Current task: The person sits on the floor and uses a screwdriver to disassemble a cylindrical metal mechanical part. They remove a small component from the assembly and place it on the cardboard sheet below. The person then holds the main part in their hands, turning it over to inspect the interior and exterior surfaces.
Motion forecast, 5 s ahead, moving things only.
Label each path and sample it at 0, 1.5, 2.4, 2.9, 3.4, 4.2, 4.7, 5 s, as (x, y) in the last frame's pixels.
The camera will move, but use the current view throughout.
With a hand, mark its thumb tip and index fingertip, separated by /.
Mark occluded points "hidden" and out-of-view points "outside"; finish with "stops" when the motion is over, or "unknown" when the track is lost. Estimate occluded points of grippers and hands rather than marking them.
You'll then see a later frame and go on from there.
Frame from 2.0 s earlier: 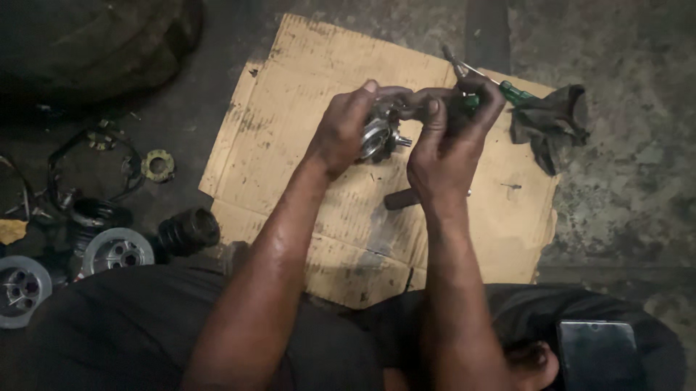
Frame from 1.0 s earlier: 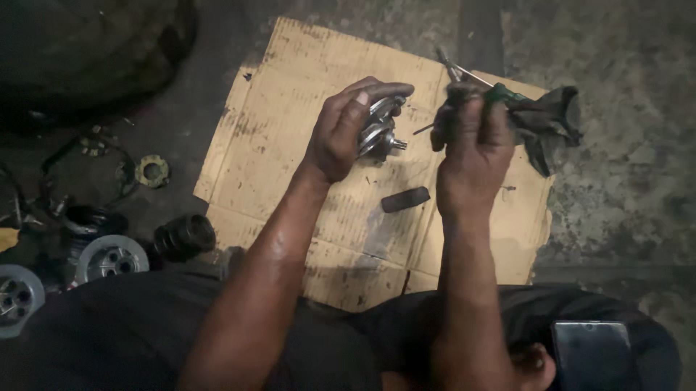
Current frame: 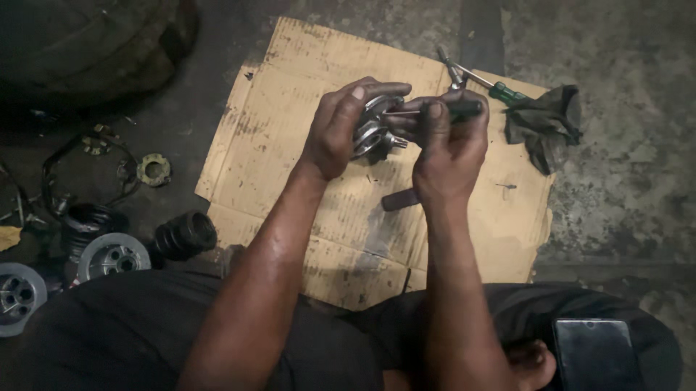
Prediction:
silver cast metal housing with round flange: (373, 124) (368, 129) (381, 131) (365, 161) (354, 99) (307, 85) (312, 86) (309, 91)
small green-handled screwdriver: (433, 111) (422, 115) (425, 127) (395, 123) (405, 134) (362, 156) (351, 164) (351, 166)
left hand: (358, 89)/(403, 90) (353, 84)/(401, 91) (367, 90)/(400, 70) (376, 91)/(401, 95) (360, 85)/(363, 42) (237, 58)/(301, 15) (248, 60)/(302, 20) (248, 68)/(300, 27)
right hand: (437, 104)/(441, 98) (420, 108)/(428, 105) (410, 117)/(419, 105) (397, 136)/(395, 122) (387, 125)/(382, 128) (346, 143)/(346, 126) (336, 148)/(338, 128) (338, 155)/(340, 136)

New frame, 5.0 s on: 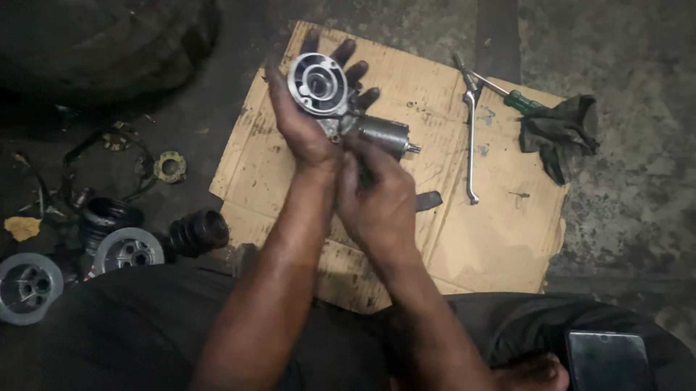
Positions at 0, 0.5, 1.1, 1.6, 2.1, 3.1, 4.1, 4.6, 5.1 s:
silver cast metal housing with round flange: (324, 93) (329, 96) (330, 101) (329, 98) (330, 99) (326, 98) (334, 101) (321, 86) (318, 78)
small green-handled screwdriver: (363, 168) (373, 166) (371, 165) (379, 164) (378, 166) (376, 157) (374, 165) (385, 150) (369, 151)
left hand: (265, 70)/(317, 30) (280, 76)/(327, 45) (286, 86)/(324, 57) (285, 79)/(329, 54) (285, 82)/(331, 55) (287, 76)/(331, 56) (289, 79)/(334, 55) (270, 62)/(321, 35) (260, 49)/(312, 12)
right hand: (351, 157)/(354, 138) (359, 150)/(360, 133) (363, 149)/(363, 138) (363, 152)/(361, 136) (364, 151)/(361, 132) (357, 146)/(354, 133) (365, 147)/(364, 132) (363, 138)/(362, 124) (360, 143)/(355, 128)

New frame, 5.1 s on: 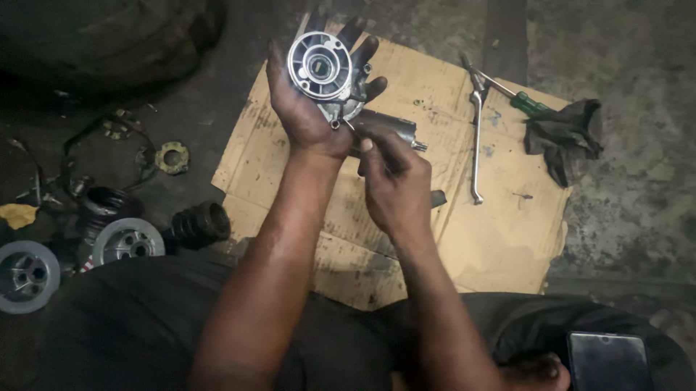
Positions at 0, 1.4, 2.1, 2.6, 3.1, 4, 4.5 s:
silver cast metal housing with round flange: (326, 77) (350, 89) (345, 94) (351, 93) (352, 97) (360, 91) (351, 89)
small green-handled screwdriver: (375, 151) (381, 154) (385, 152) (385, 151) (391, 148) (411, 135) (399, 148)
left hand: (269, 46)/(322, 11) (298, 43)/(371, 44) (294, 47)/(366, 52) (299, 44)/(371, 52) (301, 52)/(371, 61) (302, 53)/(367, 45) (315, 63)/(365, 37)
right hand: (367, 143)/(362, 128) (365, 144)/(364, 133) (365, 143)/(361, 132) (367, 142)/(363, 133) (372, 141)/(368, 131) (392, 132)/(392, 107) (380, 137)/(371, 127)

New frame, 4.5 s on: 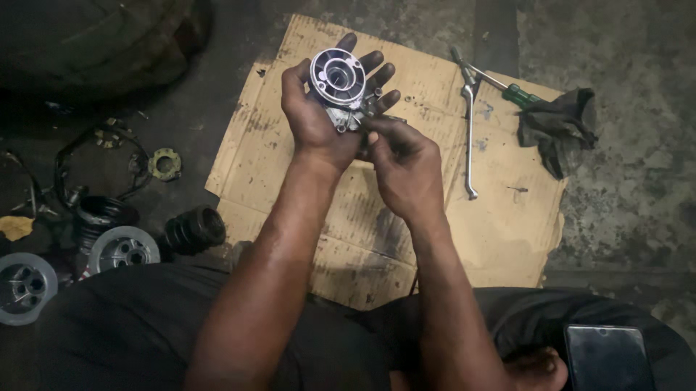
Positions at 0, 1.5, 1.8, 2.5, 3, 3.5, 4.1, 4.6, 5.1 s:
silver cast metal housing with round flange: (341, 88) (356, 101) (345, 97) (354, 102) (350, 98) (362, 95) (335, 84) (333, 82) (338, 85)
small green-handled screwdriver: (391, 146) (403, 155) (397, 151) (387, 166) (401, 146) (413, 140) (381, 159) (378, 160) (387, 158)
left hand: (305, 62)/(354, 35) (326, 43)/(388, 49) (316, 40)/(374, 45) (335, 50)/(385, 61) (312, 60)/(357, 47) (319, 62)/(370, 44) (271, 51)/(335, 23) (262, 62)/(333, 30) (271, 60)/(336, 38)
right hand: (372, 135)/(363, 125) (383, 147)/(377, 133) (371, 141)/(366, 134) (371, 149)/(366, 136) (386, 129)/(381, 119) (399, 123)/(397, 110) (370, 144)/(364, 126) (371, 142)/(362, 126) (368, 147)/(381, 120)

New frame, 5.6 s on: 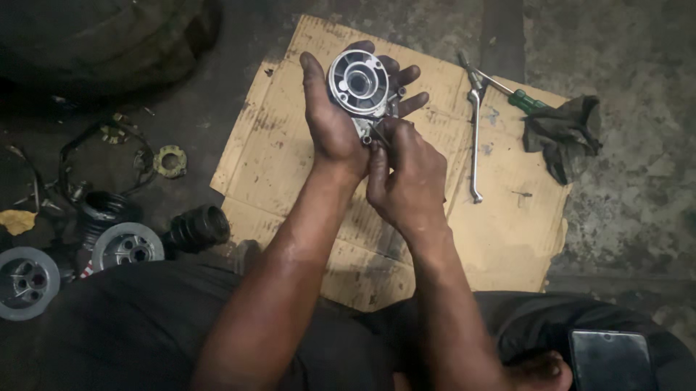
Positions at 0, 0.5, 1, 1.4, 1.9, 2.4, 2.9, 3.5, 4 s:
silver cast metal housing with round flange: (362, 92) (349, 94) (362, 97) (354, 95) (354, 101) (353, 98) (352, 100) (353, 98) (344, 96)
small green-handled screwdriver: (390, 157) (411, 160) (403, 162) (409, 156) (394, 163) (407, 157) (393, 162) stops
left hand: (299, 61)/(369, 49) (282, 64)/(351, 48) (296, 62)/(367, 53) (288, 64)/(356, 51) (295, 69)/(361, 54) (297, 63)/(355, 56) (306, 56)/(358, 59) (305, 62)/(356, 58) (290, 58)/(349, 53)
right hand: (379, 148)/(384, 128) (390, 147)/(404, 141) (380, 151)/(380, 136) (396, 141)/(391, 125) (380, 145)/(380, 136) (395, 144)/(390, 128) (381, 143)/(377, 129) stops

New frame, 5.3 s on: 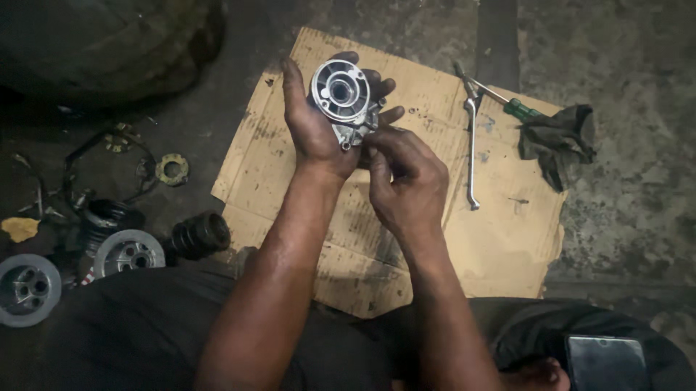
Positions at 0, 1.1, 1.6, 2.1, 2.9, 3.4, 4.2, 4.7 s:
silver cast metal housing with round flange: (345, 101) (357, 99) (331, 92) (331, 94) (339, 97) (326, 94) (331, 98) (321, 93)
small green-handled screwdriver: (390, 172) (382, 170) (403, 157) (379, 178) (385, 175) (383, 167) (378, 166) (387, 163)
left hand: (280, 64)/(353, 56) (307, 62)/(362, 58) (275, 67)/(327, 45) (279, 71)/(326, 45) (287, 76)/(332, 50) (271, 72)/(318, 44) (277, 79)/(321, 45) (267, 75)/(311, 38)
right hand: (375, 151)/(370, 138) (373, 160)/(363, 135) (395, 159)/(384, 127) (369, 166)/(368, 151) (378, 164)/(374, 157) (385, 164)/(382, 163) stops

